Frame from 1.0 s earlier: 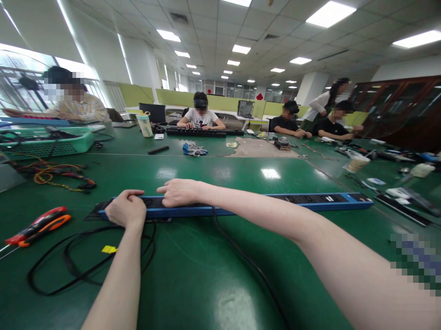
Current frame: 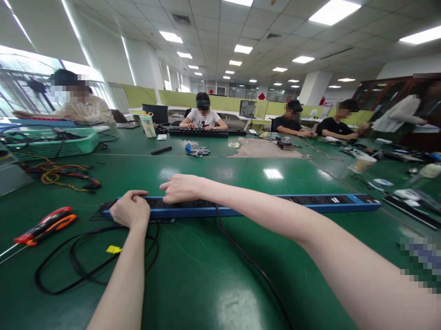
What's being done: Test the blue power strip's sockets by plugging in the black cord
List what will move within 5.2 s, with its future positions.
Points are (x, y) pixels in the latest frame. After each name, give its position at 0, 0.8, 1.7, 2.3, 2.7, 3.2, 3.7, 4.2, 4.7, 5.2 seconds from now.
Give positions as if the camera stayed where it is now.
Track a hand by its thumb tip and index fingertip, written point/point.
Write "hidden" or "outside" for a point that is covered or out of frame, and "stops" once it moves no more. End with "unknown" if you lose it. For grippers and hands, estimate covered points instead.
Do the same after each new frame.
right hand: (172, 197)/(176, 199) (184, 197)/(187, 198) (185, 199)/(184, 201) (186, 196)/(181, 199) (184, 197)/(182, 200) (188, 193)/(184, 198) (186, 198)/(184, 202) (189, 196)/(186, 201) (186, 198)/(184, 203) (184, 201)/(183, 204)

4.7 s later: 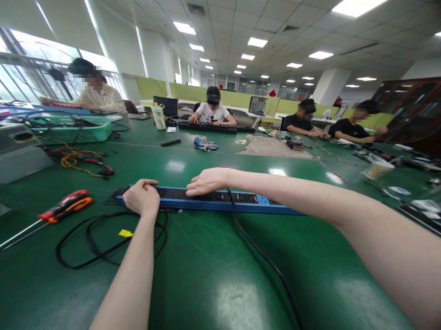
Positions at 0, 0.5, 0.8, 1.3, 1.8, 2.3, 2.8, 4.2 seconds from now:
black power cord with plug: (252, 242) (253, 242) (253, 244) (253, 244) (249, 239) (258, 240) (244, 242) (231, 245)
left hand: (146, 187)/(153, 183) (147, 186)/(154, 182) (147, 187)/(154, 182) (147, 186)/(154, 182) (146, 187)/(153, 182) (148, 187)/(152, 183) (189, 176)/(191, 175) (215, 186)/(216, 187)
right hand: (196, 191)/(194, 195) (194, 193)/(193, 196) (194, 193)/(193, 196) (194, 192)/(193, 194) (208, 165)/(204, 165) (251, 172)/(252, 168) (234, 186)/(236, 187) (231, 191)/(235, 189)

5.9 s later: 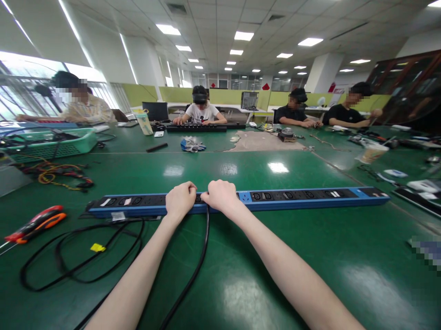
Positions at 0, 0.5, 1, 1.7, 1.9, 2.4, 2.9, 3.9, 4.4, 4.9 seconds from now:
black power cord with plug: (204, 250) (205, 249) (206, 250) (211, 241) (212, 238) (251, 246) (249, 247) stops

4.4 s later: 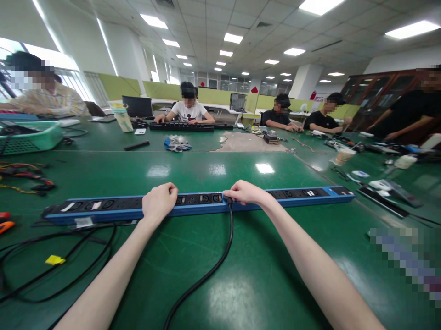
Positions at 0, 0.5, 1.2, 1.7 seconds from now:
black power cord with plug: (227, 251) (227, 248) (230, 245) (271, 240)
right hand: (222, 193)/(234, 203) (222, 192)/(234, 202) (228, 184)/(237, 191) (274, 174)/(284, 181)

